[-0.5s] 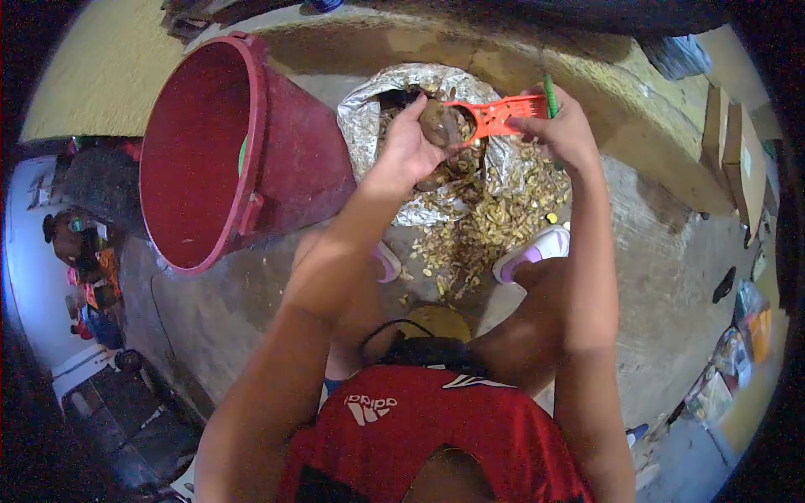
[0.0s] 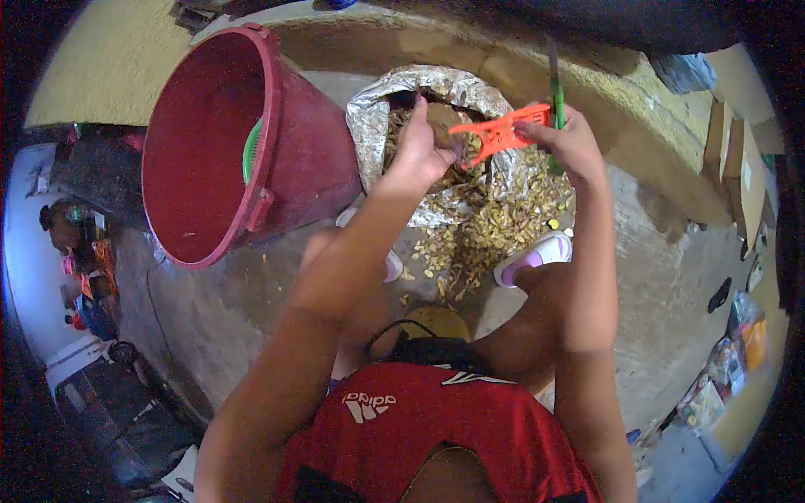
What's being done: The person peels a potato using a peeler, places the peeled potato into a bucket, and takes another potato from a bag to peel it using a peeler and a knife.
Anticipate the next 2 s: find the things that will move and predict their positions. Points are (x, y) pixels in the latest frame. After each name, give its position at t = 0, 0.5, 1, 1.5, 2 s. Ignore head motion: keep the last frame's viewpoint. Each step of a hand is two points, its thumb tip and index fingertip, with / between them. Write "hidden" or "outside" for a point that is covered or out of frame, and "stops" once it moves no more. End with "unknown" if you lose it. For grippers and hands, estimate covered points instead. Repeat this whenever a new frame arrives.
brown potato: (444, 124) (472, 130) (472, 131) (442, 118) (431, 105)
orange plastic peeler: (501, 133) (509, 135) (512, 138) (541, 108) (524, 120)
green-handled knife: (556, 101) (557, 97) (569, 93) (603, 105) (586, 96)
left hand: (418, 96)/(445, 108) (459, 100)/(480, 109) (467, 103)/(487, 119) (432, 90)/(445, 97) (412, 79)/(439, 85)
right hand: (520, 123)/(523, 117) (524, 126)/(533, 121) (530, 127)/(538, 122) (554, 112)/(567, 112) (544, 117)/(547, 114)

